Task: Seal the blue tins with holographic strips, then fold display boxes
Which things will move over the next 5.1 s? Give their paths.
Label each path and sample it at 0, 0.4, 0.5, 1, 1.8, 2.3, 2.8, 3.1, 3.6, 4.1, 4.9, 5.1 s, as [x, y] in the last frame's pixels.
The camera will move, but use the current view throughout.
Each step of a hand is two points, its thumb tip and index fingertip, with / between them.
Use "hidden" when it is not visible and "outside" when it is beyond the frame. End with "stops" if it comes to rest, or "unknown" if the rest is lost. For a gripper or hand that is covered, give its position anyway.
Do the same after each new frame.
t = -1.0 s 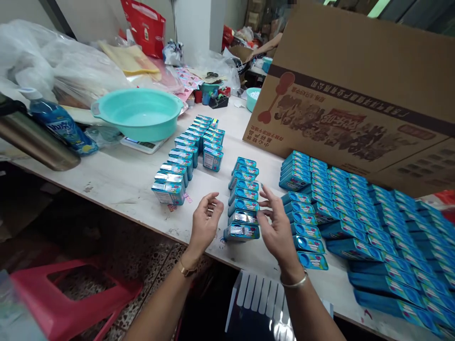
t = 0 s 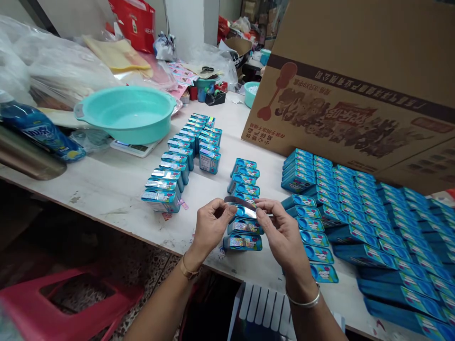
holographic sticker sheet with white backing: [274, 314] [274, 314] [274, 314] [274, 314] outside outside outside hidden outside outside outside outside
holographic sealing strip: [240, 202] [242, 209] [240, 209] [240, 212] [245, 210] stops
left hand: [236, 204]/[227, 218] [231, 204]/[225, 225] [231, 204]/[225, 224] [231, 208]/[225, 225] [235, 325]/[227, 309] outside/[249, 316] outside outside [287, 308]/[273, 306] [282, 296]/[274, 306] [288, 310]/[278, 326] [285, 309]/[276, 324]
right hand: [258, 210]/[253, 211] [255, 206]/[254, 212] [254, 205]/[253, 211] [251, 209]/[250, 215] [340, 330]/[334, 315] outside outside unknown

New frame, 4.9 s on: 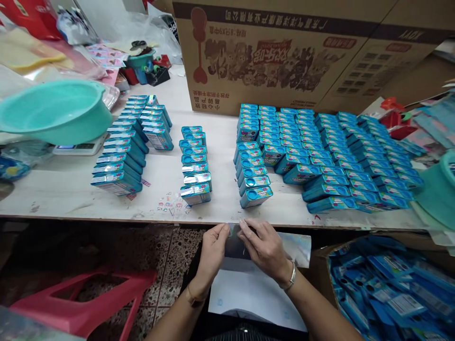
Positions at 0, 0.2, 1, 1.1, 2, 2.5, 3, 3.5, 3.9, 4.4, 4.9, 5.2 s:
holographic sticker sheet with white backing: [255, 278] [255, 277] [255, 275] [255, 274] [255, 273] [254, 273] [256, 272] [259, 270] [260, 272] [262, 270] [262, 258] [263, 265]
holographic sealing strip: hidden hidden hidden hidden hidden hidden hidden hidden hidden hidden [262, 246] [277, 218]
left hand: [231, 224]/[231, 238] [231, 224]/[230, 238] [234, 224]/[232, 239] [234, 224]/[232, 239] [234, 223]/[234, 236] [235, 222]/[238, 233] [234, 222]/[237, 233] [230, 223]/[232, 234] [234, 226]/[239, 232] [234, 223]/[236, 232] [231, 218]/[233, 227] [237, 225]/[243, 236]
right hand: [244, 235]/[235, 221] [246, 236]/[237, 227] [241, 230]/[234, 221] [241, 231]/[234, 222] [237, 230]/[232, 217] [239, 231]/[232, 222] [242, 236]/[232, 230] [250, 236]/[247, 219] [252, 235]/[247, 224] [259, 239]/[249, 235] [278, 252]/[268, 252] [284, 246]/[274, 231]

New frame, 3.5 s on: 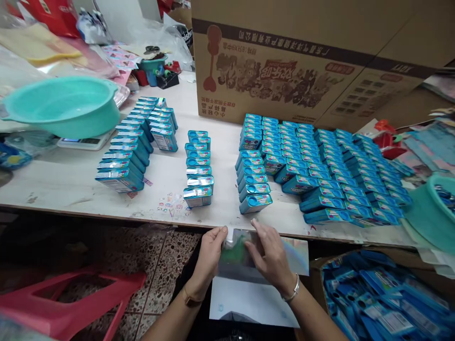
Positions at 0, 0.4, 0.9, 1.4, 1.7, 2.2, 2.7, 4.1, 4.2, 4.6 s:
holographic sticker sheet with white backing: [255, 277] [256, 279] [258, 277] [258, 265] [259, 273] [253, 280] [257, 281] [239, 244] stops
holographic sealing strip: hidden hidden hidden [261, 251] [277, 225] [241, 226] [241, 233] [189, 145] [187, 136] [193, 131]
holographic sealing strip: hidden hidden hidden hidden hidden hidden [241, 244] [191, 192] [187, 177] [187, 158]
left hand: [230, 227]/[231, 239] [234, 230]/[238, 237] [234, 228]/[235, 236] [231, 222]/[232, 231] [237, 230]/[241, 241] [243, 235]/[249, 244] [242, 234]/[240, 248] [181, 196]/[183, 210] [174, 181]/[174, 196] [176, 159]/[175, 168]
right hand: [248, 242]/[246, 224] [251, 241]/[246, 229] [256, 246]/[248, 240] [276, 259]/[267, 257] [282, 253]/[274, 237] [247, 262]/[241, 239] [247, 272]/[236, 251] [204, 177]/[194, 150] [199, 165]/[190, 139] [200, 153]/[190, 131]

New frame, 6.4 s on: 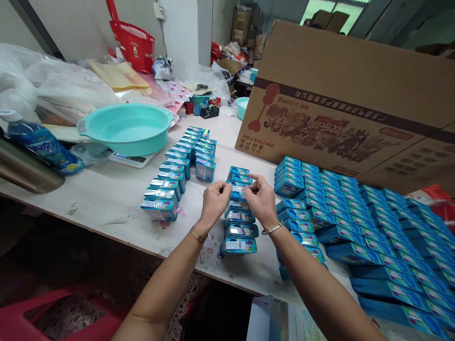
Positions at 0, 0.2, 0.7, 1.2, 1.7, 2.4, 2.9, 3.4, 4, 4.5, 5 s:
holographic sticker sheet with white backing: [279, 322] [279, 322] [279, 322] [279, 322] outside outside outside outside [275, 310] stops
holographic sealing strip: hidden hidden hidden hidden hidden hidden [285, 302] outside [240, 197] [237, 180] [238, 178]
holographic sealing strip: hidden hidden hidden hidden hidden [280, 293] [317, 326] outside [257, 224] [256, 211] [255, 202]
left hand: [232, 184]/[229, 196] [230, 189]/[227, 200] [231, 190]/[226, 202] [227, 252]/[224, 249] [275, 287]/[295, 317] [273, 282]/[294, 317] [272, 282]/[293, 313] [267, 285]/[290, 318] [236, 203]/[232, 215] [229, 177]/[224, 183] [233, 175]/[229, 180]
right hand: [246, 188]/[246, 176] [246, 193]/[243, 180] [245, 193]/[241, 181] [296, 245]/[283, 230] [279, 305]/[276, 289] [284, 318]/[276, 296] [286, 324]/[277, 306] outside [252, 191]/[251, 196] [244, 170]/[251, 183] [244, 169]/[237, 179]

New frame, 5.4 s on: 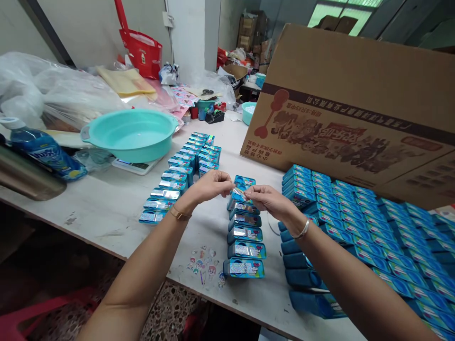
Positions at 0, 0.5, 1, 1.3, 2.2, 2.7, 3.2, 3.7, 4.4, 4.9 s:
holographic sealing strip: [274, 228] hidden hidden hidden [262, 193] [243, 182] [244, 188] [243, 189] [247, 190] [247, 190]
left hand: [233, 188]/[229, 194] [230, 194]/[226, 198] [234, 196]/[228, 200] [233, 196]/[228, 199] [259, 203]/[255, 206] [235, 182]/[233, 188] [240, 187]/[233, 192] [244, 187]/[234, 195] [262, 306]/[256, 284] outside
right hand: [243, 193]/[250, 201] [243, 197]/[248, 201] [243, 197]/[249, 194] [246, 198]/[251, 191] [267, 178]/[270, 179] [253, 184]/[253, 175] [254, 189]/[252, 181] [253, 191]/[250, 182] outside/[415, 326] outside

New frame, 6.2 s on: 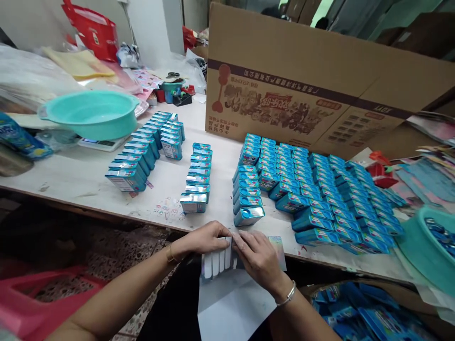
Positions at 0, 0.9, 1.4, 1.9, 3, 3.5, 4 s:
holographic sealing strip: hidden hidden [236, 265] [242, 216] [247, 205] [246, 200] [246, 200]
holographic sealing strip: hidden [234, 239] [235, 237] [236, 235] [255, 237] [257, 222] [246, 202]
left hand: [227, 246]/[231, 252] [233, 235]/[221, 241] [224, 234]/[215, 242] [231, 222]/[243, 228] [240, 213]/[239, 221] [247, 218]/[248, 217] [239, 201]/[238, 212]
right hand: [238, 246]/[231, 233] [247, 257]/[234, 247] [252, 273]/[239, 273] [256, 218]/[258, 224] [255, 209]/[259, 206] [266, 201]/[269, 204] [254, 194]/[256, 188]

